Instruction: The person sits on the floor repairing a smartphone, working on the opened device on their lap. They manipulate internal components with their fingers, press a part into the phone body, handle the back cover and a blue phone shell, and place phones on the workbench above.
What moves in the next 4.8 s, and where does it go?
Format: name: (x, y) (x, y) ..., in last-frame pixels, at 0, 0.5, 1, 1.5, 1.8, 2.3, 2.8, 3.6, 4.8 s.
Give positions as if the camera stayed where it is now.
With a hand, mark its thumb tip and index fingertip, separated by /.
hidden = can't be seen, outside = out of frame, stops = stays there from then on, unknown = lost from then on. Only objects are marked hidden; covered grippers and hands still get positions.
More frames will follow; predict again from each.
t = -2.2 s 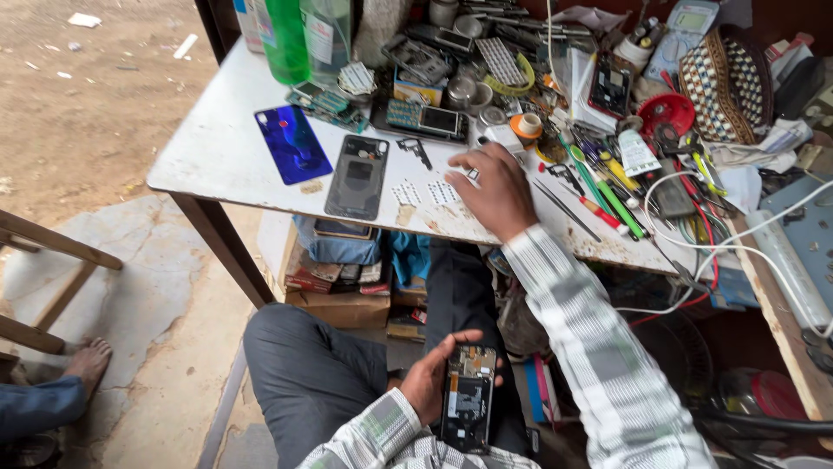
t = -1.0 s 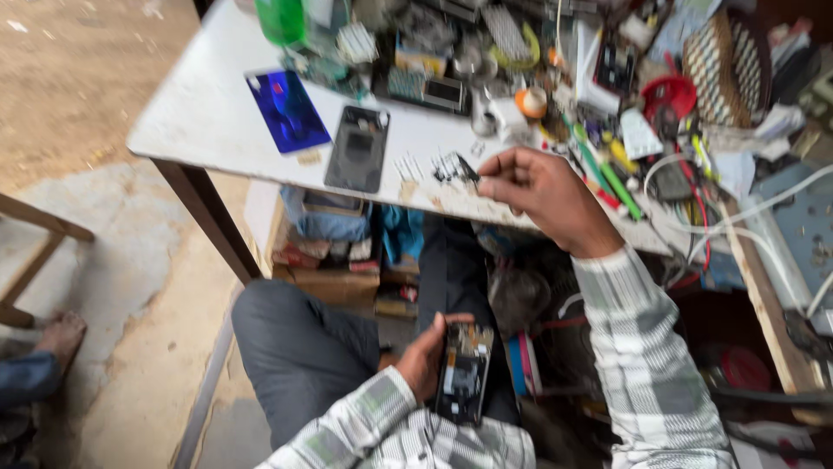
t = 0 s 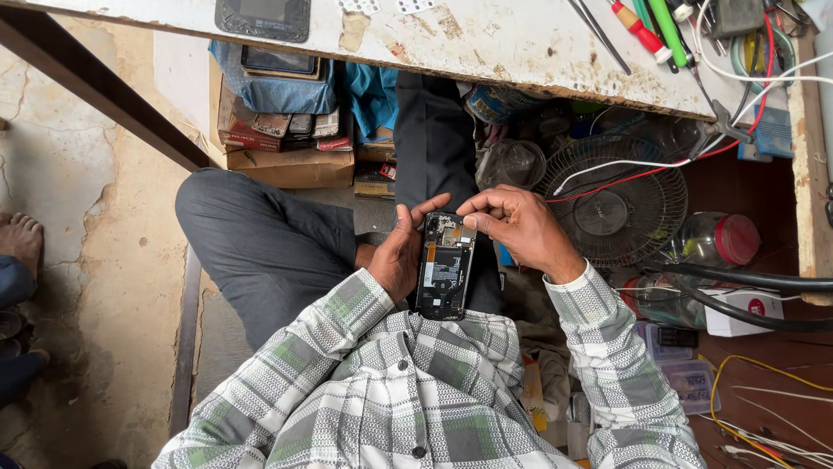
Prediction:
small black plastic bracket: (450, 219) (450, 219) (443, 214) (440, 214) (440, 214) (441, 211) (438, 213) (435, 211) (437, 201)
left hand: (399, 204)/(447, 199) (412, 212)/(445, 199) (439, 233)/(442, 193) (439, 232)/(442, 195) (440, 236)/(442, 198) (437, 232)/(438, 188) (433, 231)/(440, 203) (434, 230)/(443, 203) (434, 224)/(416, 170)
right hand: (467, 219)/(463, 214) (468, 218)/(465, 211) (463, 213)/(458, 202) (458, 214)/(453, 205) (458, 220)/(453, 209) (470, 209)/(472, 185) (462, 211)/(472, 185) (452, 206)/(451, 178) (457, 196)/(439, 188)

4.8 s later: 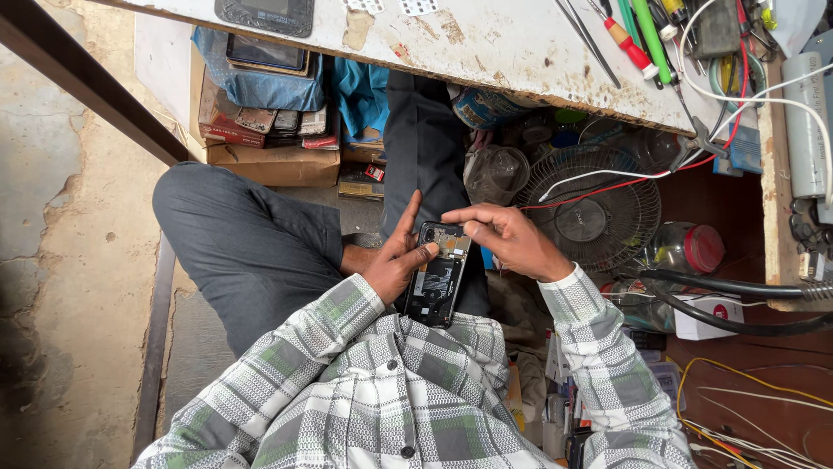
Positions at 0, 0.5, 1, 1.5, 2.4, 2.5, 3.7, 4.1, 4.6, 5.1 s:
small black plastic bracket: (442, 229) (443, 230) (438, 237) (442, 235) (437, 236) (438, 236) (430, 242) stops
left hand: (434, 247)/(415, 193) (434, 248)/(417, 195) (439, 256)/(423, 196) (435, 260)/(428, 203) (421, 253)/(411, 196) (422, 255)/(414, 195) (417, 249)/(417, 198) (416, 243)/(421, 190) (422, 246)/(427, 206) (415, 265)/(421, 221)
right hand: (462, 226)/(443, 216) (463, 231)/(453, 224) (448, 238)/(448, 230) (455, 234)/(454, 231) (445, 240)/(446, 232) (446, 240)/(447, 234) (438, 248)/(442, 238) (438, 248)/(441, 242) (440, 246)/(445, 242) (438, 244)/(440, 236)

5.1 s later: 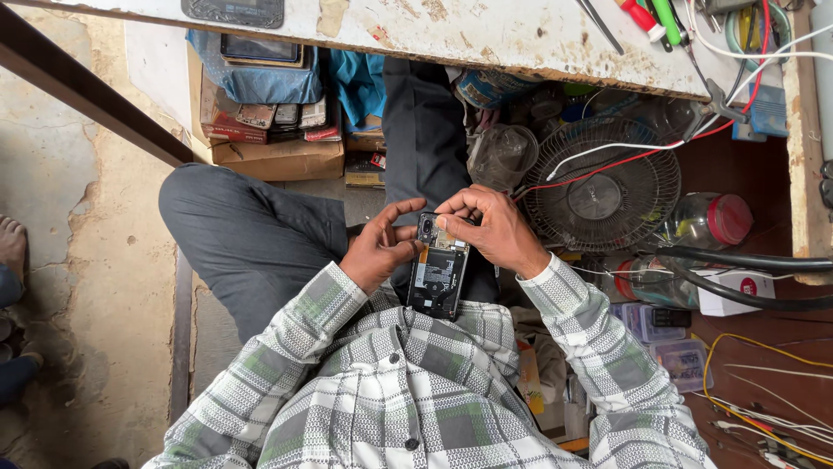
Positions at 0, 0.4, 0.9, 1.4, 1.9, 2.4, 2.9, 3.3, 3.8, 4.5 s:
left hand: (418, 246)/(422, 201) (419, 242)/(419, 202) (423, 240)/(426, 214) (429, 241)/(425, 204) (427, 238)/(423, 202) (427, 238)/(426, 214) (429, 231)/(428, 216) (432, 240)/(429, 227) (413, 240)/(409, 194) (410, 240)/(399, 185)
right hand: (439, 223)/(441, 215) (437, 223)/(441, 215) (436, 223)/(438, 219) (437, 223)/(437, 218) (470, 214)/(457, 212) (461, 223)/(456, 219) (451, 229)/(455, 224) (454, 239)/(461, 235) (451, 222)/(454, 214) (426, 224)/(430, 214)

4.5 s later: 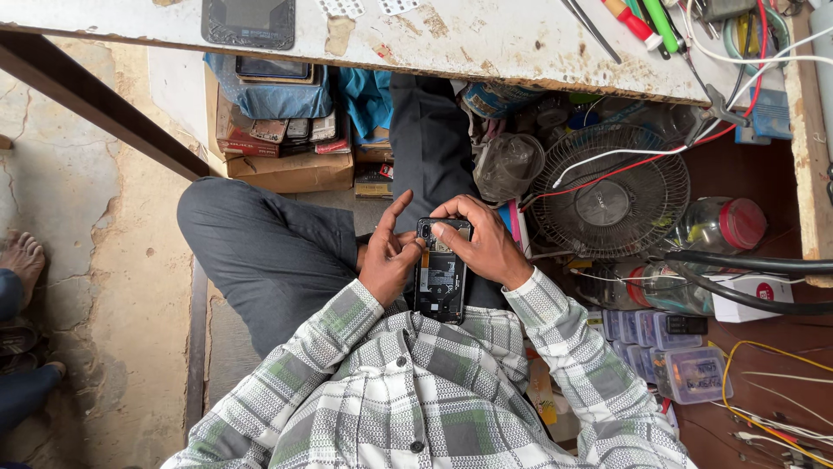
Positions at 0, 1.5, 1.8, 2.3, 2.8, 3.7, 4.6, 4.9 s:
left hand: (420, 244)/(408, 191) (416, 234)/(423, 231) (418, 231)/(425, 232) (421, 236)/(436, 226) (423, 247)/(435, 229) (428, 246)/(434, 229) (423, 245)/(429, 229) (437, 244)/(438, 227)
right hand: (435, 228)/(438, 219) (433, 240)/(437, 225) (434, 242)/(438, 227) (436, 239)/(440, 227) (435, 226)/(443, 223) (436, 224)/(445, 225) (455, 224)/(460, 220) (462, 234)/(468, 230)

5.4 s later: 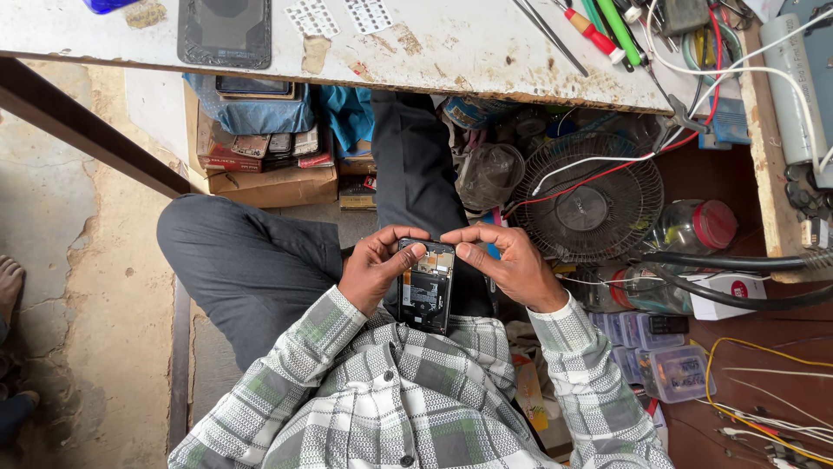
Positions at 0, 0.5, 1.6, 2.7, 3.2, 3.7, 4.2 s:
opened black smartphone: (426, 287) (423, 285) (426, 281) (425, 281) (421, 282) (392, 239) (414, 238)
left hand: (418, 249)/(425, 238) (419, 246)/(424, 234) (410, 254)/(398, 204) (422, 263)/(411, 214) (429, 262)/(415, 208) (387, 218)/(358, 181) (346, 192)/(372, 173)
right hand: (458, 249)/(445, 242) (454, 242)/(442, 237) (443, 236)/(445, 232) (443, 235)/(443, 232) (438, 235)/(439, 234) (384, 298)/(414, 222) (450, 254)/(406, 234)

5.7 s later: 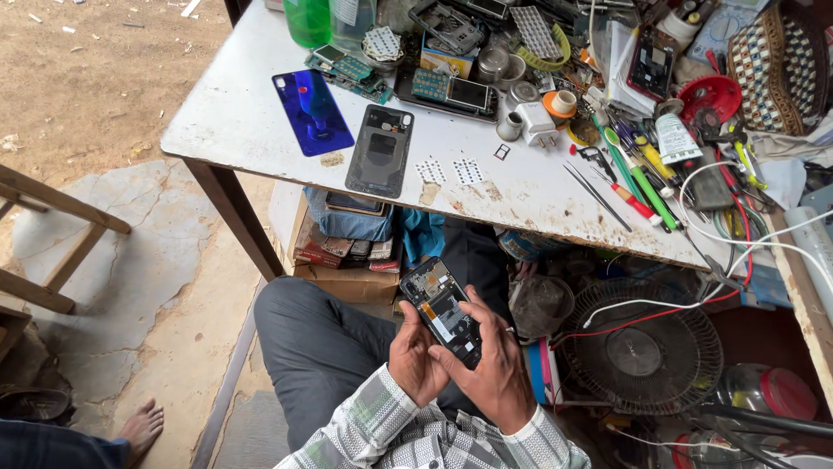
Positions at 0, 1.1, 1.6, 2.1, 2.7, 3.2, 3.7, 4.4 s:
opened black smartphone: (445, 313) (414, 313) (417, 324) (431, 337) (435, 330) (437, 331) (443, 334) (452, 346)
black phone back cover with sticker: (380, 151) (381, 140) (452, 275) (445, 325) (435, 326) (435, 326) (441, 327) (453, 339)
left hand: (402, 300)/(448, 289) (362, 295)/(422, 276) (360, 299)/(417, 280) (373, 304)/(442, 287) (425, 318)/(435, 284) (421, 315)/(437, 287) (444, 336)/(437, 291) (396, 309)/(424, 294)
right hand: (433, 350)/(465, 301) (400, 173)/(388, 155) (496, 317)/(513, 273) (469, 373)/(484, 337) (457, 373)/(474, 337) (454, 381)/(486, 335) (436, 389)/(449, 349) (473, 382)/(469, 343)

